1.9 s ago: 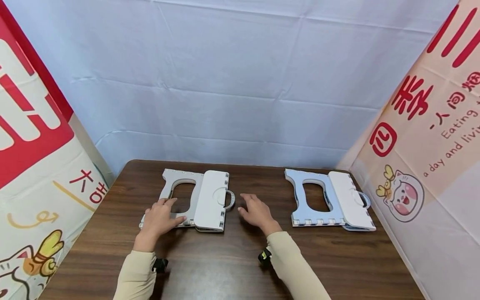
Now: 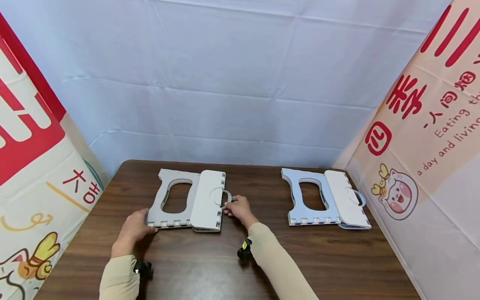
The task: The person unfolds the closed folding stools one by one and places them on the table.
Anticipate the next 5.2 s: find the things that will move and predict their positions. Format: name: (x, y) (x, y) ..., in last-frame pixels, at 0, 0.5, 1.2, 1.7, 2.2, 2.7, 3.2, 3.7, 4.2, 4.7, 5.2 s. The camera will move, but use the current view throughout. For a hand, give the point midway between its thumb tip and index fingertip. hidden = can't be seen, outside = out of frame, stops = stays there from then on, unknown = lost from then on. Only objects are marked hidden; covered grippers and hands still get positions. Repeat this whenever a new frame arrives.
gray and white folding stool: (190, 199) (190, 199) (190, 200) (194, 198) (197, 197) (200, 196) (201, 194) (205, 192) (207, 190) stops
left hand: (160, 220) (159, 222) (158, 221) (163, 220) (167, 221) (170, 221) (173, 220) (178, 219) (180, 218) (183, 217) (185, 218)
right hand: (233, 202) (233, 202) (232, 202) (237, 198) (240, 194) (242, 190) (244, 187) (248, 184) (247, 180) (245, 176) (244, 174)

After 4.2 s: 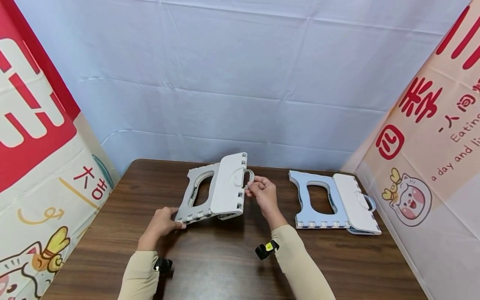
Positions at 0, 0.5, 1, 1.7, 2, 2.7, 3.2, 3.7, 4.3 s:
left hand: (188, 217) (191, 217) (192, 217) (194, 218) (193, 219) (197, 220) (199, 220) stops
right hand: (255, 181) (253, 177) (252, 175) (251, 171) (250, 170) (246, 164) (244, 162) (241, 160) (233, 155)

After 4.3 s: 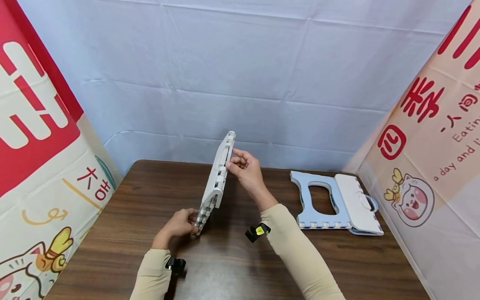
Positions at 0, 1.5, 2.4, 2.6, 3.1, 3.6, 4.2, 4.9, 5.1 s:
left hand: (204, 222) (211, 226) (211, 226) (211, 226) (210, 220) (213, 212) stops
right hand: (235, 157) (224, 155) (218, 157) (219, 157) (220, 157) (219, 157) (219, 157) (222, 169) (225, 173)

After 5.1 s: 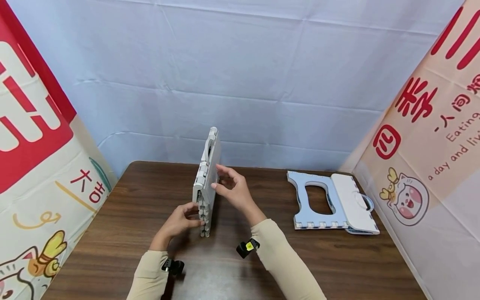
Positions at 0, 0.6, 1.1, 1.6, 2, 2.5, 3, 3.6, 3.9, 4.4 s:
left hand: (210, 215) (209, 214) (209, 215) (209, 215) (209, 215) (207, 215) (204, 215) (199, 213) (198, 213) (194, 213)
right hand: (221, 175) (222, 191) (217, 200) (210, 204) stops

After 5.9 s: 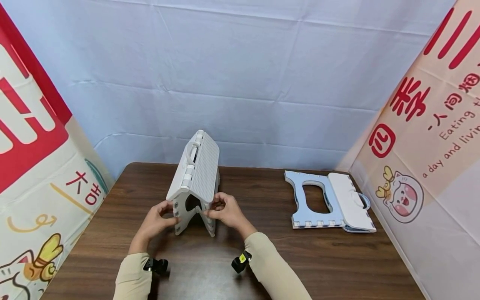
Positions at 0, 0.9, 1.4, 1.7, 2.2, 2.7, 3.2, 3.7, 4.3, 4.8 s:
left hand: (186, 213) (184, 212) (184, 211) (183, 211) (182, 211) (180, 209) (182, 209) (176, 203) (171, 194) (175, 192)
right hand: (213, 208) (217, 207) (219, 207) (219, 206) (220, 205) (219, 205) (219, 205) (224, 197) (229, 185) (227, 178)

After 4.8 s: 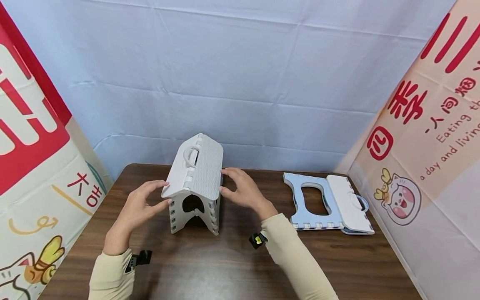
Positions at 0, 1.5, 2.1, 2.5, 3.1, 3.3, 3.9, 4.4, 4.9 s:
left hand: (175, 193) (190, 184) (190, 185) (190, 186) (191, 186) (192, 187) (192, 188) stops
right hand: (226, 179) (204, 180) (204, 180) (204, 180) (204, 180) (204, 181) (203, 182) (203, 182) (211, 183)

